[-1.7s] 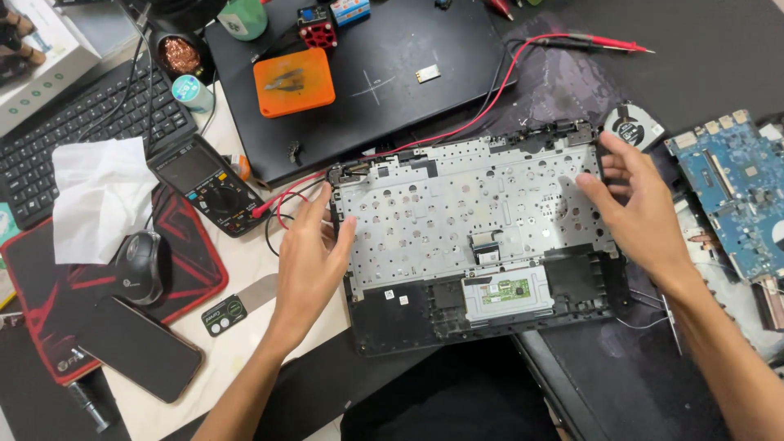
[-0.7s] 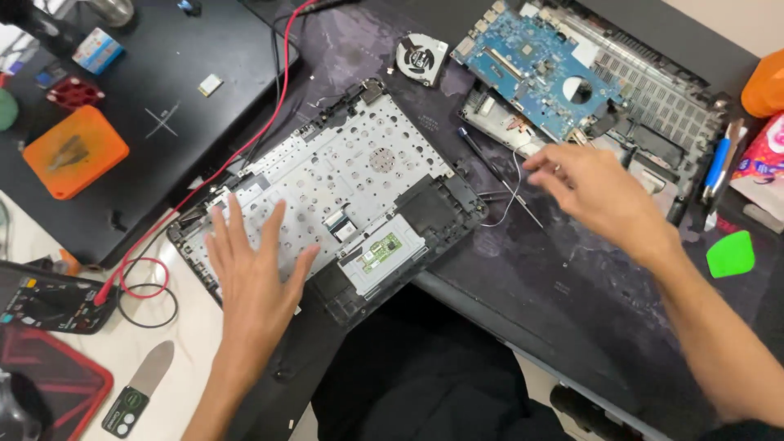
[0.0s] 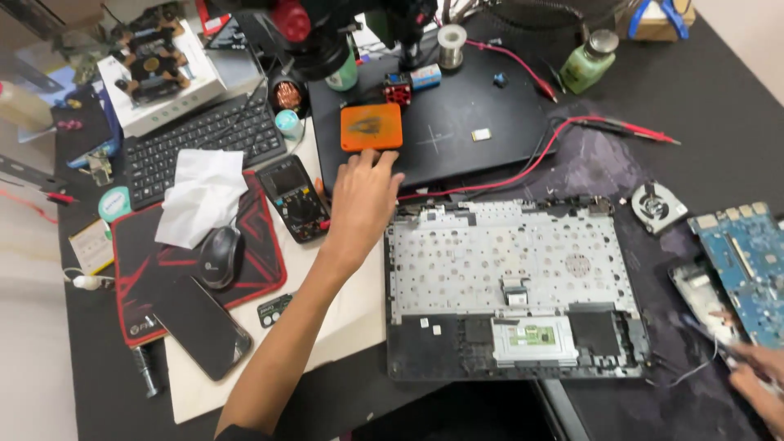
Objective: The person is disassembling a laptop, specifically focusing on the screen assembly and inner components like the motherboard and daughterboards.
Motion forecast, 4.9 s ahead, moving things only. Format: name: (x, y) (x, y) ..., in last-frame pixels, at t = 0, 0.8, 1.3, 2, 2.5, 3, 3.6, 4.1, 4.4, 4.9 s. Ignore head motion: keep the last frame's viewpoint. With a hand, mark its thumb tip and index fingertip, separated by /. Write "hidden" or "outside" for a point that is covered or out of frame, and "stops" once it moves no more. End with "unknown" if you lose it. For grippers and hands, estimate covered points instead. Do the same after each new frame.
black screwdriver with blue cap: (725, 352) (630, 269) (563, 200) (579, 218) (581, 219) (578, 220) (578, 218) (578, 220) (584, 220) (625, 208)
left hand: (399, 178)/(393, 154) (378, 188)/(389, 165) (499, 224)/(515, 212) (529, 239)/(530, 239) (532, 243)/(527, 243) (532, 242)/(530, 241) (532, 245)/(529, 239) (532, 245)/(526, 236) (536, 245)/(529, 235) (538, 242)/(523, 242)
right hand: (726, 371)/(728, 353) (639, 283)/(630, 268) (545, 203)/(542, 217) (600, 185)/(579, 222) (605, 188)/(581, 224) (601, 189)/(578, 224) (604, 187)/(580, 225) (605, 186)/(580, 224) (612, 190)/(586, 228) (699, 171)/(641, 214)

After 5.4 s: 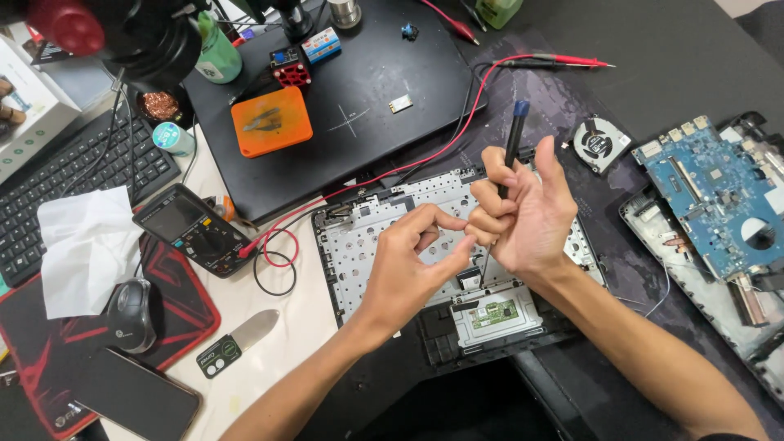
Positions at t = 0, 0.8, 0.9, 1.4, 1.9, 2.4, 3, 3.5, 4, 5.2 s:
black screwdriver with blue cap: (503, 190) (484, 212) (483, 213) (491, 206) (501, 202) (520, 205) (532, 215) (530, 221) (530, 179) (484, 192)
small black hinge bracket piece: (407, 221) (412, 223) (413, 225) (424, 209) (433, 199) (439, 204) (446, 215) (449, 217) (375, 137) (352, 135)
left hand: (471, 245)/(459, 228) (437, 233)/(436, 171) (438, 237)/(433, 163) (444, 234)/(434, 164) (433, 220)/(433, 194) (437, 226)/(440, 187) (445, 239)/(446, 203) (445, 237)/(444, 211) (368, 141)/(369, 124) (433, 199)/(427, 188)
right hand: (556, 136)/(516, 185) (439, 222)/(426, 200) (435, 224)/(422, 203) (443, 208)/(439, 196) (455, 205)/(449, 198) (473, 208)/(463, 199) (478, 222)/(473, 208) (479, 218)/(476, 208) (481, 177)/(482, 172) (445, 196)/(436, 188)

